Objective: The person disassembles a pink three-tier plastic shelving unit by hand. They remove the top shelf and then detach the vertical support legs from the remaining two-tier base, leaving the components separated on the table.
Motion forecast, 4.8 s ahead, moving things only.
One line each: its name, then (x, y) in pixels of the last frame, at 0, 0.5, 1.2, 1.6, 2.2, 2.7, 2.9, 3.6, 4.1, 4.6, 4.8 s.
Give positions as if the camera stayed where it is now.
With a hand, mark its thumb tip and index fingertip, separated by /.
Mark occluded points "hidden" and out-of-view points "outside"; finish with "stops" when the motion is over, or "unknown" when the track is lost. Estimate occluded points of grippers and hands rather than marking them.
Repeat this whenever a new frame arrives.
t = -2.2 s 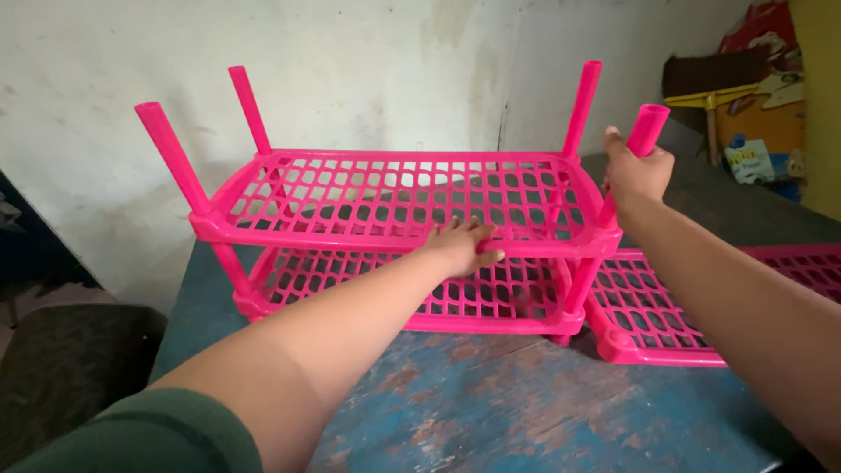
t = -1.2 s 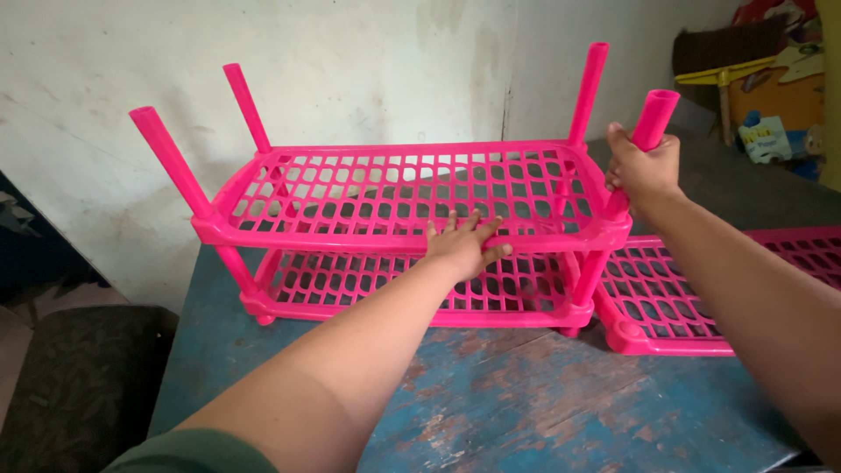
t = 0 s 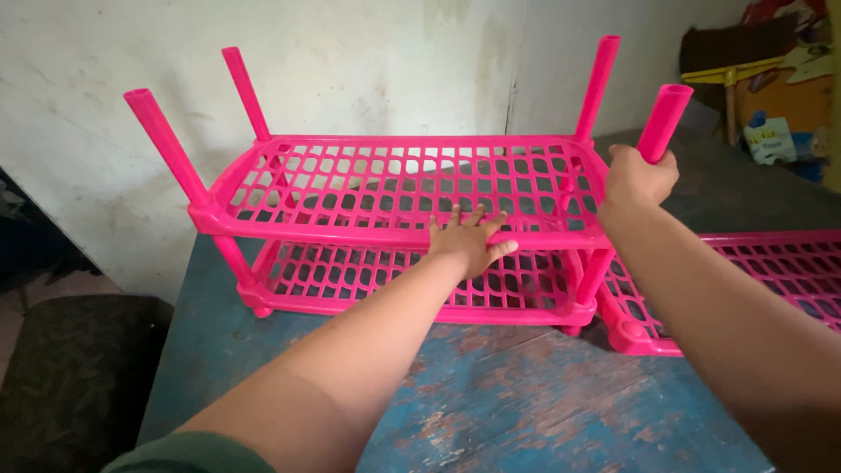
right hand: (620, 147)/(640, 144) (613, 143)/(636, 164) (601, 160)/(633, 179) (616, 130)/(625, 159) (605, 154)/(621, 169) (602, 150)/(629, 173) (602, 152)/(615, 170) (603, 147)/(627, 171) (608, 139)/(621, 157) (615, 144)/(626, 163) (610, 151)/(620, 167)

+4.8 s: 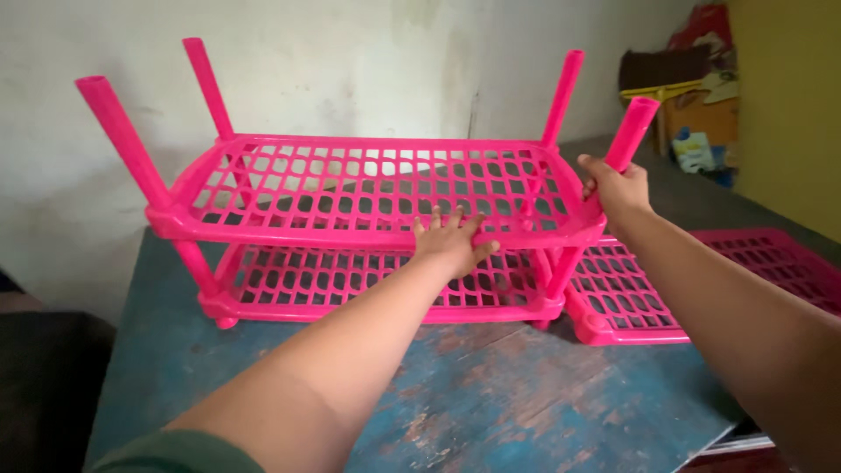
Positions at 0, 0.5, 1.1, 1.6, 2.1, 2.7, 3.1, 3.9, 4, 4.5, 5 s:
pink plastic tube leg: (616, 159) (618, 152) (634, 153) stops
left hand: (501, 244)/(483, 211) (501, 242)/(484, 210) (578, 249)/(547, 201) (594, 252)/(557, 197) stops
right hand: (583, 160)/(592, 175) (575, 167)/(591, 173) (604, 147)/(600, 167) (592, 171)/(614, 181) (611, 141)/(607, 167) (603, 156)/(607, 172) (601, 152)/(609, 174) (603, 150)/(607, 177) (600, 150)/(615, 176) (602, 157)/(609, 180) (598, 152)/(616, 174)

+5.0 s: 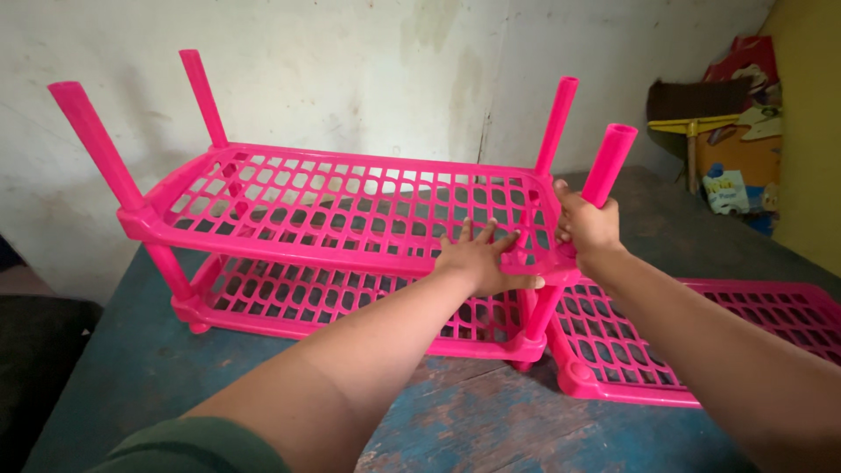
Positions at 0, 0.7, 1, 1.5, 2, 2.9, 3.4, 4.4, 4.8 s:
pink plastic tube leg: (595, 192) (593, 187) (594, 183) (597, 185) (637, 104) (665, 249) (675, 356) (660, 443) (658, 412)
pink plastic lattice shelf: (700, 339) (700, 339) (700, 339) (700, 339) (700, 339) (700, 339) (700, 339) (700, 339) (750, 350)
right hand: (559, 184)/(575, 210) (560, 186)/(582, 212) (561, 182)/(586, 211) (568, 178)/(569, 205) (591, 98)/(610, 140) (662, 256)/(642, 257) (674, 361)/(657, 361) (650, 444)/(649, 440) (651, 415)/(650, 407)

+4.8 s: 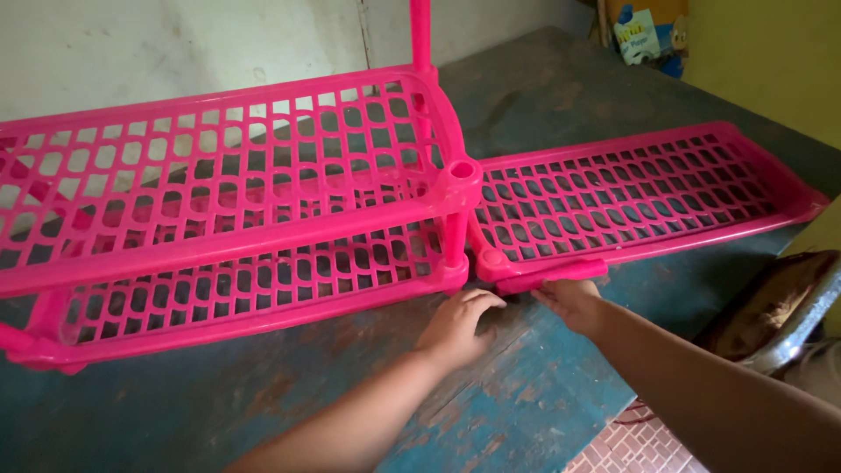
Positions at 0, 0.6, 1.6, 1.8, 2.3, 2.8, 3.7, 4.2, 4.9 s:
pink plastic tube leg: (552, 276) (516, 278) stops
pink plastic tube leg: (419, 21) (419, 21) (419, 21) (419, 21) (419, 21) outside stops
pink plastic lattice shelf: (631, 200) (580, 205) stops
left hand: (492, 331)/(501, 304) (485, 324)/(493, 300) (457, 211)/(470, 173) (420, 151)/(426, 101) (385, 86)/(381, 39) (399, 128)/(375, 78) (393, 143)/(370, 80) stops
right hand: (545, 281)/(546, 273) (531, 289)/(535, 292) (507, 147)/(516, 127) (479, 81)/(491, 60) (412, 23)/outside (390, 22)/(421, 6) outside/(393, 2) outside/(388, 9) (380, 1)/(395, 8)

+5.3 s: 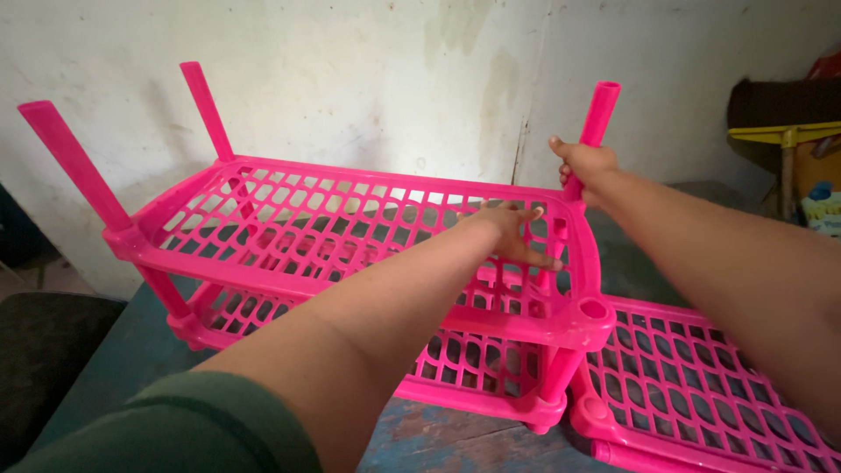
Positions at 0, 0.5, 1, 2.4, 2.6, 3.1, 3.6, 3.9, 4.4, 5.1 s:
right hand: (551, 142)/(569, 159) (557, 153)/(577, 159) (559, 136)/(569, 158) (567, 143)/(571, 156) (567, 145)/(573, 154) (565, 137)/(574, 153) (569, 140)/(572, 160) (566, 134)/(576, 149) (560, 151)/(567, 159) (561, 131)/(568, 155)

